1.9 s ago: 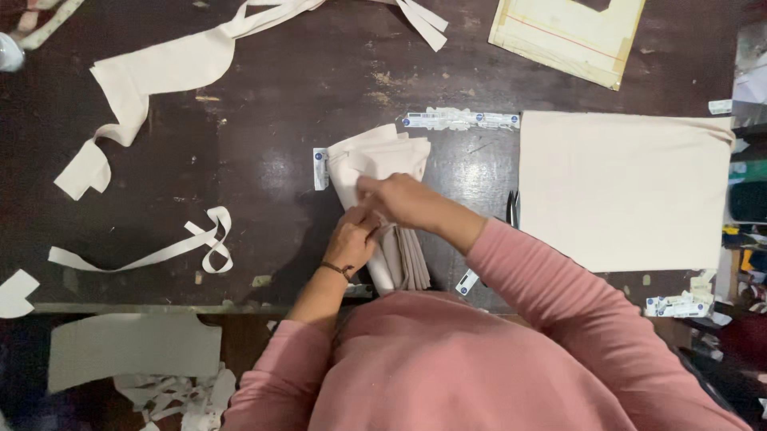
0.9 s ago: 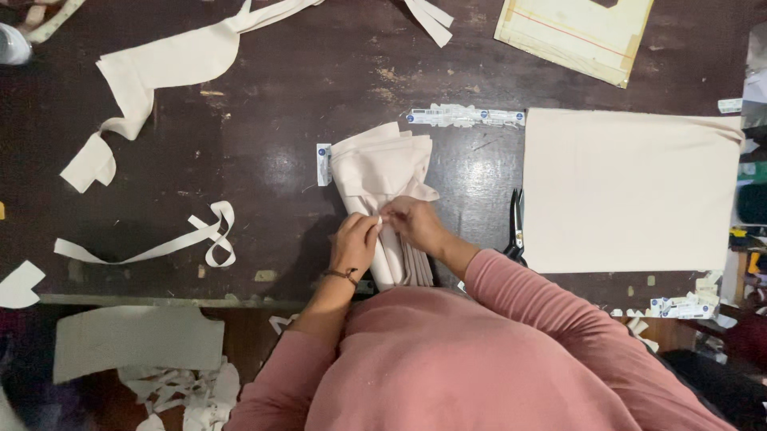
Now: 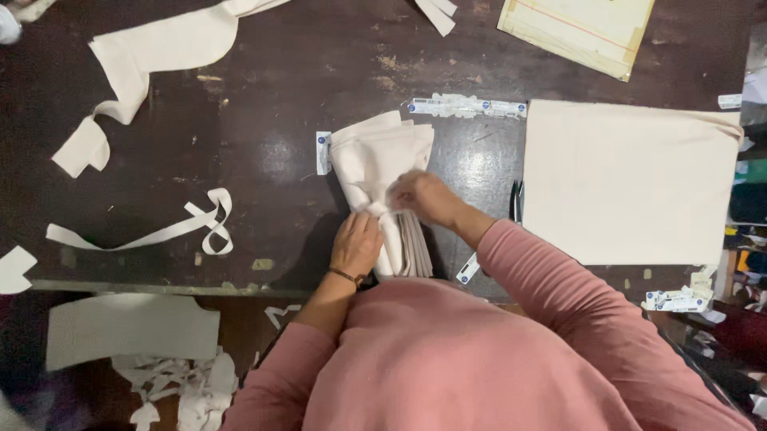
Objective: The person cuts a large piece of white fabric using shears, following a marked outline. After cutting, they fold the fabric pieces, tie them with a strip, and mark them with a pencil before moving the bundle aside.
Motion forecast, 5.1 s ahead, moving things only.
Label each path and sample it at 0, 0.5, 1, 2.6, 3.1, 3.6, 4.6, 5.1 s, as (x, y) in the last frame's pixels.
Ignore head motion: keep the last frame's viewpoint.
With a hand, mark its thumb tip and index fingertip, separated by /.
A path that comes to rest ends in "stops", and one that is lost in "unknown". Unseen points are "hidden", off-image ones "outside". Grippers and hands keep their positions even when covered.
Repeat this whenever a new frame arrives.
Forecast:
rolled white fabric bundle: (383, 192) (383, 187) (336, 165) (323, 168) (323, 168) (323, 168) (330, 162) (328, 141)
long white fabric offcut: (165, 42) (165, 42) (165, 42) hidden hidden outside hidden hidden
narrow looped white fabric strip: (180, 227) (180, 227) (180, 227) (45, 200) (38, 201) (34, 188) stops
short yellow pencil: hidden hidden hidden outside hidden hidden outside (339, 74)
left hand: (380, 227)/(374, 229) (338, 169)/(342, 178) (305, 203)/(307, 198) (101, 237)/(87, 217) (97, 244)/(75, 218) (246, 250)/(241, 225) (326, 198)/(307, 170) (329, 204)/(304, 155)
right hand: (391, 209)/(389, 203) (392, 159)/(409, 142) (404, 246)/(376, 220) unknown

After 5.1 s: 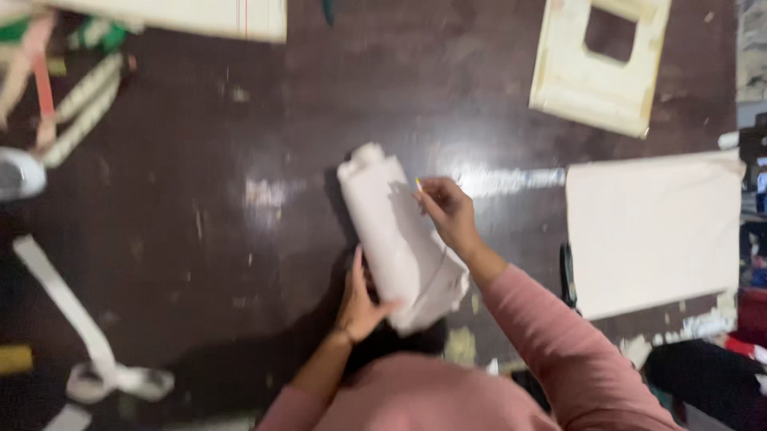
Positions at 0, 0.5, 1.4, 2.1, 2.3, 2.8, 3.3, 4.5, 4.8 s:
short yellow pencil: (419, 187) (394, 253) (400, 248) (406, 242) (407, 244) (429, 255) (412, 238) (292, 251) (292, 247)
pink pencil: hidden hidden hidden hidden hidden hidden hidden outside (212, 318)
left hand: (401, 299)/(363, 247) (402, 297)/(388, 259) (402, 296)/(388, 259) (401, 297)/(387, 257) (401, 296)/(387, 257) (401, 298)/(389, 258) (399, 297)/(386, 258) outside (232, 326)/(233, 315)
right hand: (416, 188)/(418, 182) (383, 252)/(385, 246) (388, 248)/(389, 243) (396, 242)/(397, 239) (397, 244)/(399, 243) (419, 258)/(421, 251) (402, 244)/(402, 238) (257, 271)/(248, 260) (272, 300)/(242, 293)

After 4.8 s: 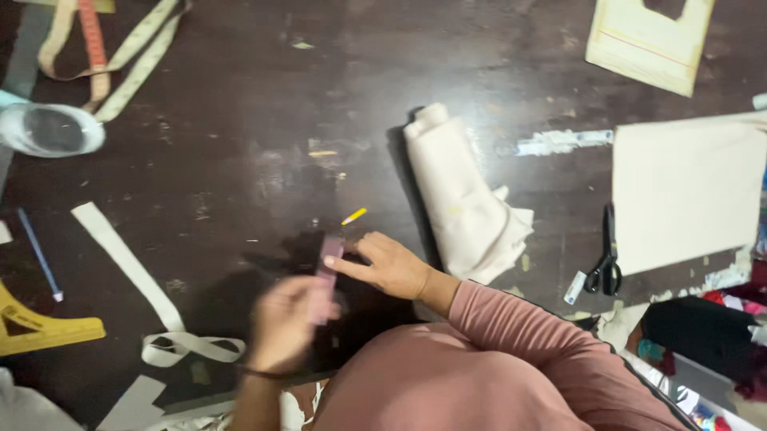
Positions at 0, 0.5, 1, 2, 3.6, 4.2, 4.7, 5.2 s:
rolled white fabric bundle: (461, 198) (461, 198) (461, 198) (461, 198) (470, 205) (610, 367) outside outside
pink pencil: (326, 278) (494, 229) (477, 225) (494, 216) (531, 244) (654, 418) outside (634, 285)
left hand: (314, 293)/(312, 282) (363, 310)/(332, 260) stops
right hand: (354, 265)/(331, 258) (464, 219)/(464, 213) (455, 213)/(454, 211) (469, 205)/(467, 205) (496, 242)/(515, 217) (638, 409)/(638, 396) outside (626, 283)/(639, 266)

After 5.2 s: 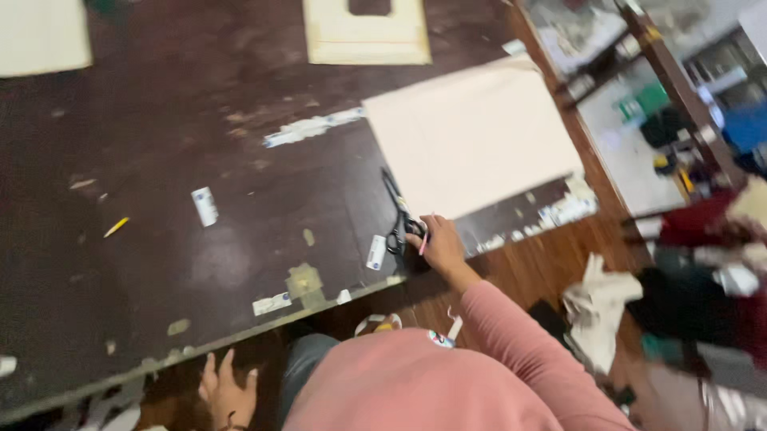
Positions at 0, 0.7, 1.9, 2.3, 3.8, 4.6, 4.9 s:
pink pencil: (424, 239) (175, 264) (126, 167) (131, 170) (136, 171) (130, 168) (138, 166)
black tailor's shears: (401, 215) (180, 237) hidden hidden (22, 244) stops
cream pattern board marked L: (42, 36) (42, 36) outside outside hidden hidden hidden
left hand: (253, 369)/(232, 350) (41, 358)/(45, 346) outside outside outside unknown
right hand: (410, 238)/(427, 221) (166, 261)/(162, 232) (111, 168)/(118, 152) (119, 172)/(120, 152) (121, 174)/(127, 155) (116, 170)/(120, 150) (125, 170)/(128, 151)

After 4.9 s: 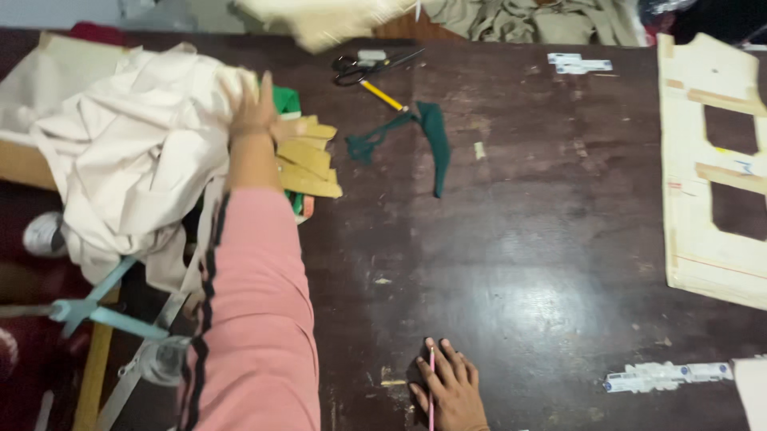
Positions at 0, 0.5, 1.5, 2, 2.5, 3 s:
tapered cream sleeve pattern: (240, 90) (159, 102) (275, 242) (275, 242) (275, 242) (277, 198)
crumpled off-white cloth: (138, 156) (138, 156) (119, 226) (113, 205) (75, 217) (61, 285)
left hand: (300, 121)/(266, 72) (161, 164)/(150, 101) (247, 322)/(238, 298) (105, 238)/(63, 230) (215, 254)/(185, 221) (329, 325)/(308, 282)

